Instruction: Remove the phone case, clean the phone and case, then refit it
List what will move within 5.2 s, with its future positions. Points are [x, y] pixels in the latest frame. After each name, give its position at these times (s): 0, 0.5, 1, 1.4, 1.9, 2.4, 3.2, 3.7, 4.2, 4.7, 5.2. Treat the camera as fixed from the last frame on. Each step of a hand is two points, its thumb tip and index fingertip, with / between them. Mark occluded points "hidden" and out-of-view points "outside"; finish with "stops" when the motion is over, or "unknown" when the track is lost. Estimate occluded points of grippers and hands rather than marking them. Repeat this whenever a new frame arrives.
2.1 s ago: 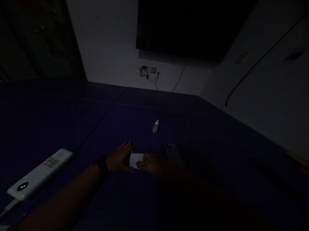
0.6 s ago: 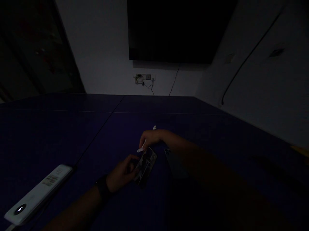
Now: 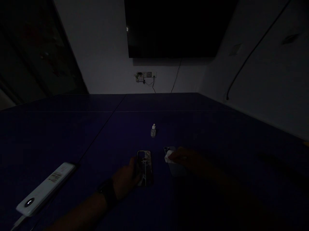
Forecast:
white cleaning wipe: [169, 157] [173, 155] [149, 154] [152, 155] [152, 156] [152, 154] [152, 156] [153, 157] [154, 156] [153, 154] [155, 161]
left hand: [140, 174]/[138, 160] [136, 200]/[141, 150] [138, 198]/[138, 148] [141, 195]/[142, 151] stops
right hand: [173, 159]/[170, 160] [174, 153]/[169, 152] [150, 166]/[144, 162] [156, 163]/[146, 162] [153, 162]/[145, 160] [154, 161]/[145, 158] [155, 163]/[145, 160] [156, 164]/[146, 161] [155, 164]/[146, 160] [155, 163]/[146, 159] [156, 169]/[147, 164]

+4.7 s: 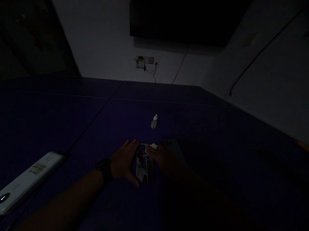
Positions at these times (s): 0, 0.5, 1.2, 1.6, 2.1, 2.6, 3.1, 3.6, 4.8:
white cleaning wipe: [153, 147] [155, 154] [152, 148] [153, 157] [156, 170] [156, 173] [154, 171] [154, 161] [154, 164]
right hand: [154, 156]/[145, 152] [155, 163]/[146, 157] [153, 158]/[145, 153] [155, 168]/[145, 162] [157, 183]/[146, 174] [160, 192]/[148, 179] [160, 188]/[146, 179] [157, 177]/[145, 169] [156, 177]/[144, 169]

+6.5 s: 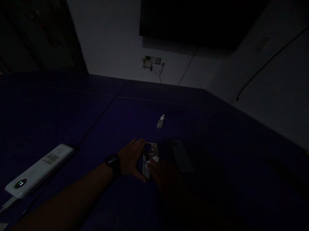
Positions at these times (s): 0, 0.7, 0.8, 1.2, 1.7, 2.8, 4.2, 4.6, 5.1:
white cleaning wipe: [153, 160] [152, 159] [152, 155] [153, 156] [150, 152] [148, 158] [153, 162] [156, 172] [151, 173]
right hand: [154, 173]/[146, 164] [154, 171]/[145, 165] [154, 168]/[145, 162] [154, 171]/[145, 164] [148, 167]/[142, 158] [149, 169]/[143, 161] [154, 173]/[147, 167] [155, 184]/[148, 179] [149, 185]/[143, 180]

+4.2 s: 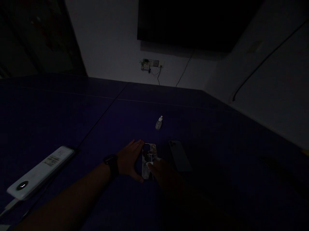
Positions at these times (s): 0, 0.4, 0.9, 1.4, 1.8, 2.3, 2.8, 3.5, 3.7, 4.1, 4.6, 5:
white cleaning wipe: [152, 162] [155, 173] [150, 173] [148, 169] [159, 146] [154, 154] [156, 155] [154, 160] [155, 159] [153, 160] [150, 155] [152, 152]
right hand: [153, 173]/[146, 167] [154, 184]/[147, 180] [148, 186]/[142, 181] [144, 181]/[140, 179] [162, 154]/[152, 152] [161, 162]/[150, 156] [157, 160]/[155, 163] [154, 160]/[154, 164] [156, 160]/[155, 164] [154, 160]/[154, 165] [151, 156]/[151, 161] [151, 159]/[148, 161]

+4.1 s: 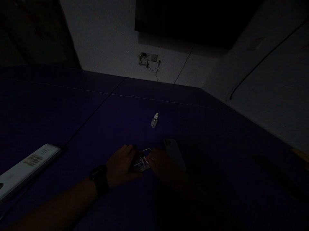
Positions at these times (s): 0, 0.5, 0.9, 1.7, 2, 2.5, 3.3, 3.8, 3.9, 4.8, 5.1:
white cleaning wipe: [146, 158] [144, 153] [146, 150] [147, 146] [149, 146] [144, 148] [150, 152] [151, 152] [152, 156] [147, 149] [143, 151]
right hand: [148, 158]/[147, 163] [144, 154]/[144, 159] [144, 158]/[141, 160] [144, 158]/[142, 159] [151, 154]/[144, 153] [146, 154]/[143, 155] [154, 155]/[151, 159] [153, 155]/[152, 159] [154, 157]/[153, 161] [151, 153]/[145, 154] [147, 155]/[143, 156]

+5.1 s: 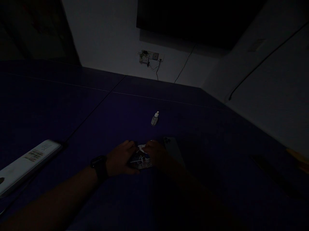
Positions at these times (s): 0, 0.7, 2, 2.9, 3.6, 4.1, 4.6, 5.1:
white cleaning wipe: [143, 148] [144, 152] [148, 155] [153, 147] [155, 151] [147, 143] [145, 145] [146, 155]
right hand: [147, 153]/[144, 154] [147, 159]/[143, 160] [152, 163]/[145, 163] [156, 152]/[148, 150] [159, 154]/[152, 155] [147, 151]/[142, 151] [146, 153]/[141, 152] [146, 161]/[141, 161]

